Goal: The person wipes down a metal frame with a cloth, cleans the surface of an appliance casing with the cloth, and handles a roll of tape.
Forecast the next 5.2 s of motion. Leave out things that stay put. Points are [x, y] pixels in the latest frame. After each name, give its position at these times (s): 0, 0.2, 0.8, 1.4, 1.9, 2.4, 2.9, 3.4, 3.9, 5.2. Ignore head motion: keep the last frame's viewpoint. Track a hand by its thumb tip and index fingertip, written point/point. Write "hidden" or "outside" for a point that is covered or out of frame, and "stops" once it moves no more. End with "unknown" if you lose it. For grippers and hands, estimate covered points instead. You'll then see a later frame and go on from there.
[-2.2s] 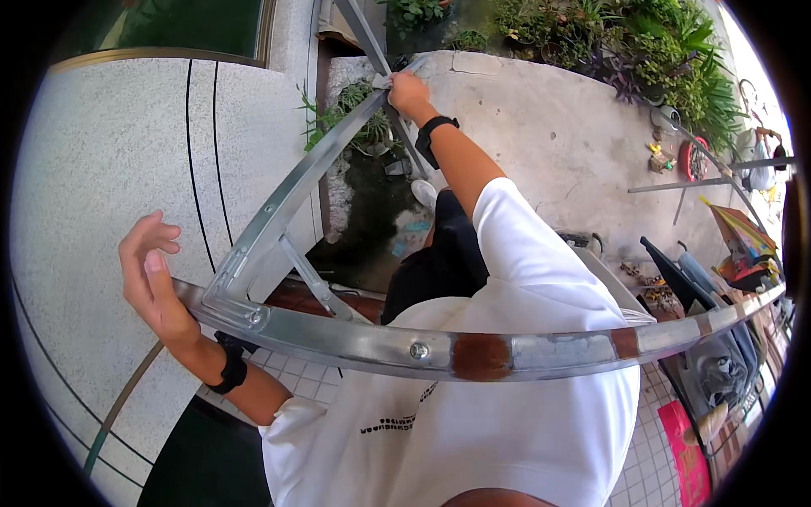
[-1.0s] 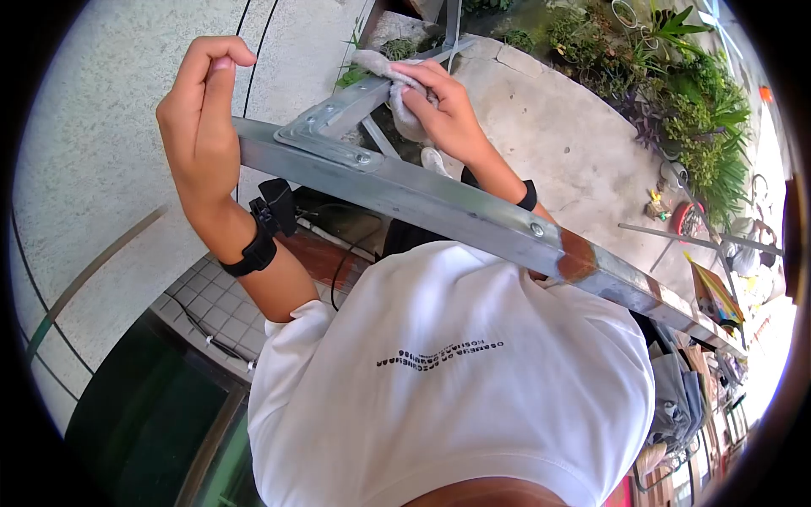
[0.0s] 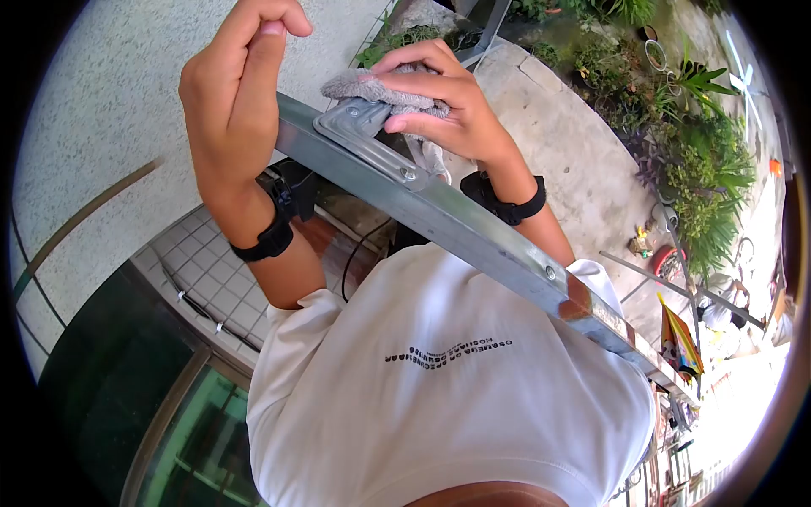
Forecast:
grey cleaning cloth: [387, 93] [428, 77] [434, 59] [430, 149] [361, 151] [376, 163] [418, 107] [440, 83] [465, 82] outside
left hand: [265, 29]/[289, 32] [267, 32]/[290, 36] [256, 107]/[238, 91] [433, 182]/[421, 142] [370, 158]/[338, 92] [358, 118]/[405, 64] [415, 78]/[426, 55] [436, 71]/[448, 58] [467, 59]/[471, 52] outside
right hand: [389, 132]/[373, 89] [425, 91]/[422, 65] [438, 74]/[446, 67] [428, 113]/[430, 121] [394, 321]/[375, 281] [682, 309]/[694, 285] [696, 304]/[697, 287] [698, 303]/[698, 290] [698, 303]/[696, 293] [604, 312]/[626, 290]

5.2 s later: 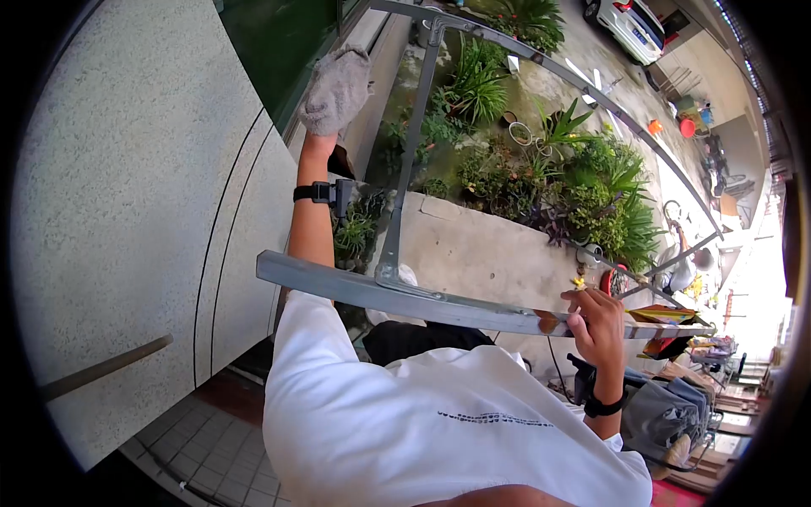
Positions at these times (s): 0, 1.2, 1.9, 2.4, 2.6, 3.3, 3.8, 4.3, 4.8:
grey cleaning cloth: [337, 91] [419, 138] [421, 123] [357, 209] [294, 220] [629, 335] [649, 339] [670, 346] [627, 429]
left hand: [331, 92]/[334, 80] [405, 145]/[415, 147] [422, 106]/[418, 98] [351, 201]/[345, 191] [339, 209]/[331, 194] [622, 346]/[636, 323] [643, 336]/[667, 328] [666, 341]/[679, 345] [623, 429]/[633, 428]
right hand: [563, 315]/[570, 301] [561, 312]/[568, 303] [557, 312]/[568, 295] [584, 326]/[598, 301] [620, 380]/[663, 364] [683, 414]/[693, 405] [684, 429]/[694, 397] [669, 396]/[683, 397] [612, 427]/[617, 442]

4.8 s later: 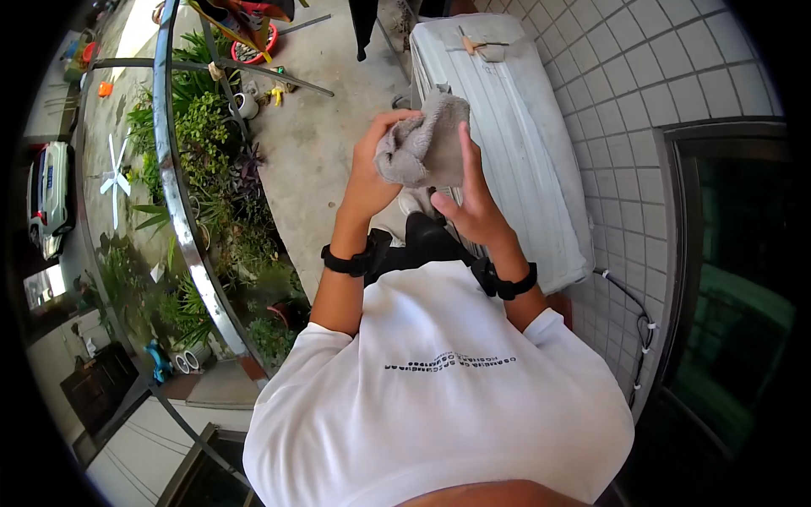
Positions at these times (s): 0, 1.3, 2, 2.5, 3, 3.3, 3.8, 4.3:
grey cleaning cloth: [424, 142] [523, 163] [501, 115] [527, 257] [506, 191] [503, 280] [519, 298] [510, 276]
left hand: [426, 155]/[417, 114] [427, 66]/[424, 90] [430, 52]/[440, 41] [421, 58]/[441, 42] [429, 59]/[454, 36] [439, 61]/[450, 37] [472, 75]/[481, 51] [503, 109]/[508, 91]
right hand: [429, 196]/[462, 126] [520, 163]/[530, 158] [498, 118]/[505, 115] [536, 249]/[537, 257] [502, 196]/[505, 194] [508, 272]/[515, 274] [523, 286]/[528, 290] [522, 280]/[527, 282]

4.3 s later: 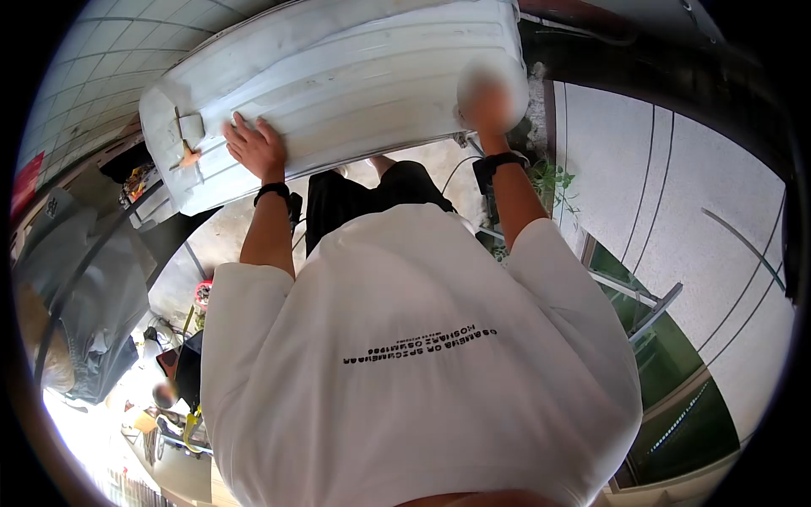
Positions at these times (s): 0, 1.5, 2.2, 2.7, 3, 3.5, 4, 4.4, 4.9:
grey cleaning cloth: [482, 96] [504, 84] [491, 92] [295, 139] [299, 142] [305, 140] [220, 174] [275, 164] [456, 116]
right hand: [491, 83]/[495, 76] [494, 82]/[496, 78] [480, 76]/[492, 73] [280, 128]/[299, 119] [301, 134]/[302, 110] [312, 175]/[301, 129] [239, 198]/[219, 173] [281, 166]/[268, 149] [452, 121]/[445, 95]

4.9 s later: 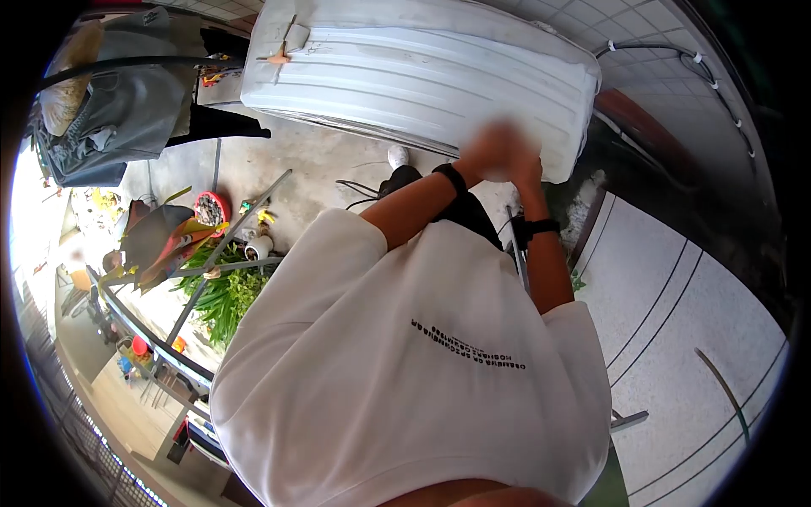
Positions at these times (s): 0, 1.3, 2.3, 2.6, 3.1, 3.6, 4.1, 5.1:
grey cleaning cloth: [509, 143] [350, 103] [362, 102] [362, 92] [474, 131] [554, 164] [506, 144] [488, 131]
left hand: [511, 158]/[511, 134] [355, 164]/[356, 141] [361, 162]/[358, 132] [362, 139]/[358, 111] [458, 141]/[465, 121] [533, 176]/[548, 152] [475, 157]/[487, 134] [417, 140]/[422, 140]
right hand: [505, 147]/[509, 123] [355, 125]/[350, 105] [358, 124]/[361, 117] [354, 118]/[353, 106] [487, 164]/[492, 162] [542, 197]/[547, 184] [491, 158]/[492, 144] [481, 153]/[476, 141]

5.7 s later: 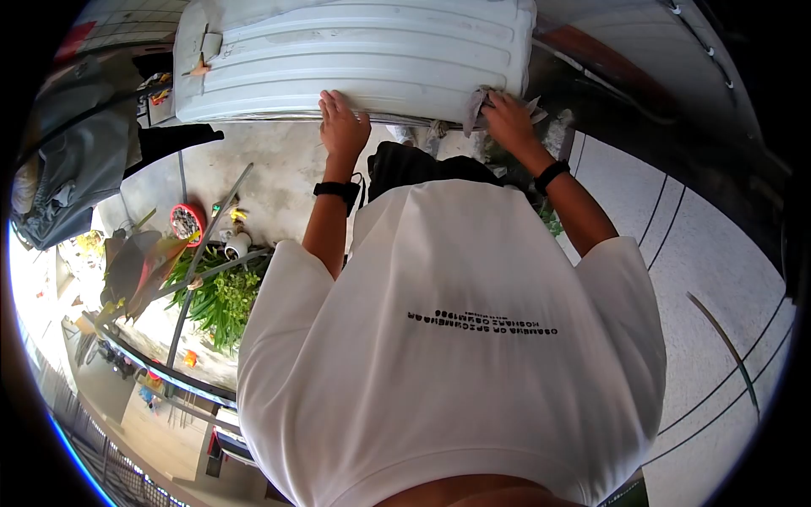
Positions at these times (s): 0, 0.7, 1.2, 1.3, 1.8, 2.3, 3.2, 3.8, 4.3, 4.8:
grey cleaning cloth: [492, 108] [394, 88] [506, 108] [517, 107] [515, 28] [517, 109] [490, 103] [403, 80] [503, 102] [448, 101]
left hand: [360, 112]/[333, 93] [357, 114]/[331, 92] [408, 113]/[368, 96] [412, 112]/[373, 98] [446, 109]/[422, 79] [451, 106]/[422, 78] [449, 118]/[434, 82] [433, 106]/[405, 80] [530, 107]/[520, 103] [439, 131]/[427, 129]
right hand: [492, 115]/[488, 111] [392, 98]/[393, 98] [502, 113]/[498, 112] [513, 113]/[508, 111] [520, 55]/[510, 33] [523, 114]/[510, 99] [515, 112]/[504, 99] [448, 107]/[432, 91] [521, 116]/[533, 85] [442, 129]/[426, 117]

